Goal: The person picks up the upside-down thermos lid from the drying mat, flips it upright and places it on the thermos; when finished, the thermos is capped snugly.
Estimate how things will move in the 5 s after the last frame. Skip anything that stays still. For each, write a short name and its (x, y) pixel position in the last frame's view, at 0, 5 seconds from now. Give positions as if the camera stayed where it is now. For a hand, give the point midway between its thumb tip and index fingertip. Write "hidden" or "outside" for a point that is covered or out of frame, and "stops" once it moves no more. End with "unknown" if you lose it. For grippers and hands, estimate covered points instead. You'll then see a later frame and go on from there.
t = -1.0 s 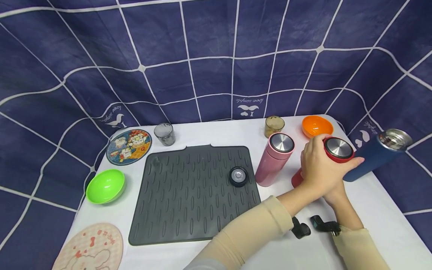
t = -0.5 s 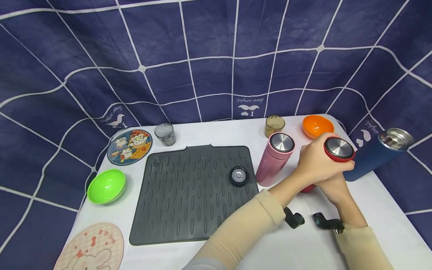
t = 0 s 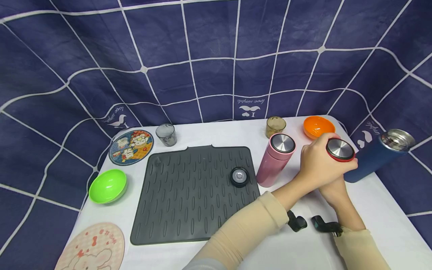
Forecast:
left hand: (351, 149) (332, 206)

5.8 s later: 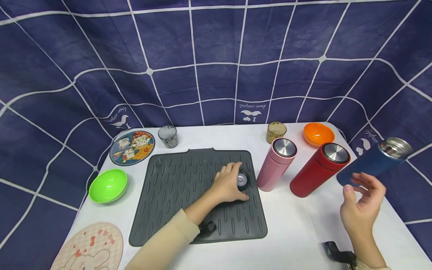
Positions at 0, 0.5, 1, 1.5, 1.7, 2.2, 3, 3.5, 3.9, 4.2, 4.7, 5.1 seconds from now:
dark blue thermos lid: (241, 179) (241, 179) (235, 170) (234, 151) (266, 147) (400, 151) outside (423, 165) (414, 160) (406, 160) stops
blue thermos body: (373, 163) (373, 163) (374, 164) (374, 171) (375, 175) (374, 185) (345, 188) stops
left hand: (243, 180) (242, 182) (237, 171) (242, 150) (275, 147) (411, 158) outside (430, 166) (424, 158) (415, 159) (411, 159) (406, 159)
right hand: (358, 178) (395, 167) (374, 163) (373, 170) (373, 174) (373, 176) (369, 176) (368, 179) (367, 180) stops

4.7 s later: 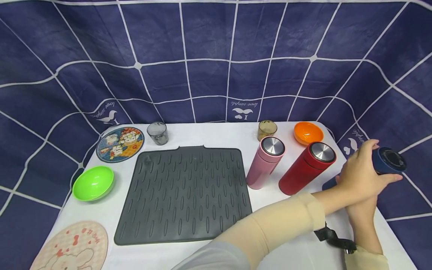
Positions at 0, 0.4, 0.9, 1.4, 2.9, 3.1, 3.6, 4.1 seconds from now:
left hand: (395, 159) (390, 159) stops
right hand: (351, 177) (350, 177) (360, 175) stops

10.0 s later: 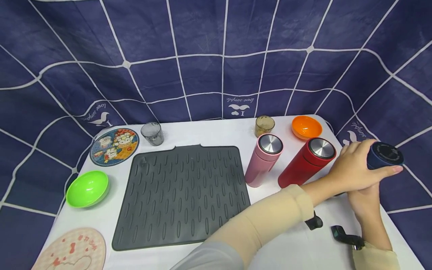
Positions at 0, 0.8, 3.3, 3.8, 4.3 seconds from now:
blue thermos body: hidden (343, 191) (358, 188) (328, 182) hidden

